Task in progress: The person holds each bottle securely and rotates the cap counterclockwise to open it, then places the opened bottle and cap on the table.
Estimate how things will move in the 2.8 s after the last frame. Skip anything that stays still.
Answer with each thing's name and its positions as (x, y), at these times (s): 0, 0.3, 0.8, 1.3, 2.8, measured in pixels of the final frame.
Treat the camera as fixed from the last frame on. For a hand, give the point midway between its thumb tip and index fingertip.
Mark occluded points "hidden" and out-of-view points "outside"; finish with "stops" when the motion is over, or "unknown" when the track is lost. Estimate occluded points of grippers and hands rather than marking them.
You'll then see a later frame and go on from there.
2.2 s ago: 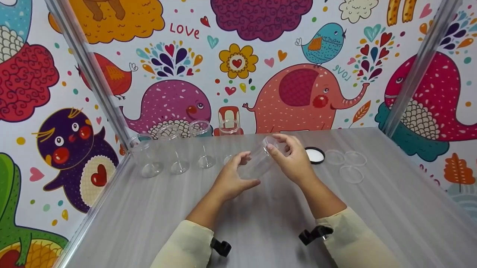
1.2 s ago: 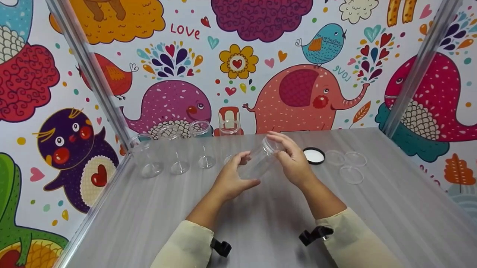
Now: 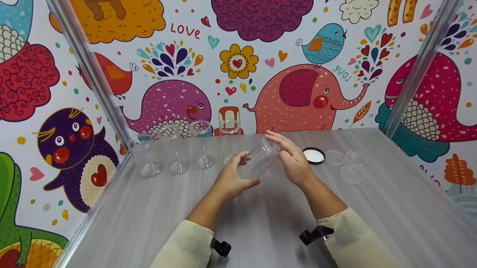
clear plastic jar: (256, 159) (256, 159) (257, 160) (254, 160) (260, 145)
clear plastic lid: (272, 145) (273, 145) (274, 146) (279, 141) (325, 172)
left hand: (255, 169) (255, 170) (256, 170) (253, 169) (260, 152)
right hand: (273, 147) (269, 143) (268, 145) (274, 141) (323, 166)

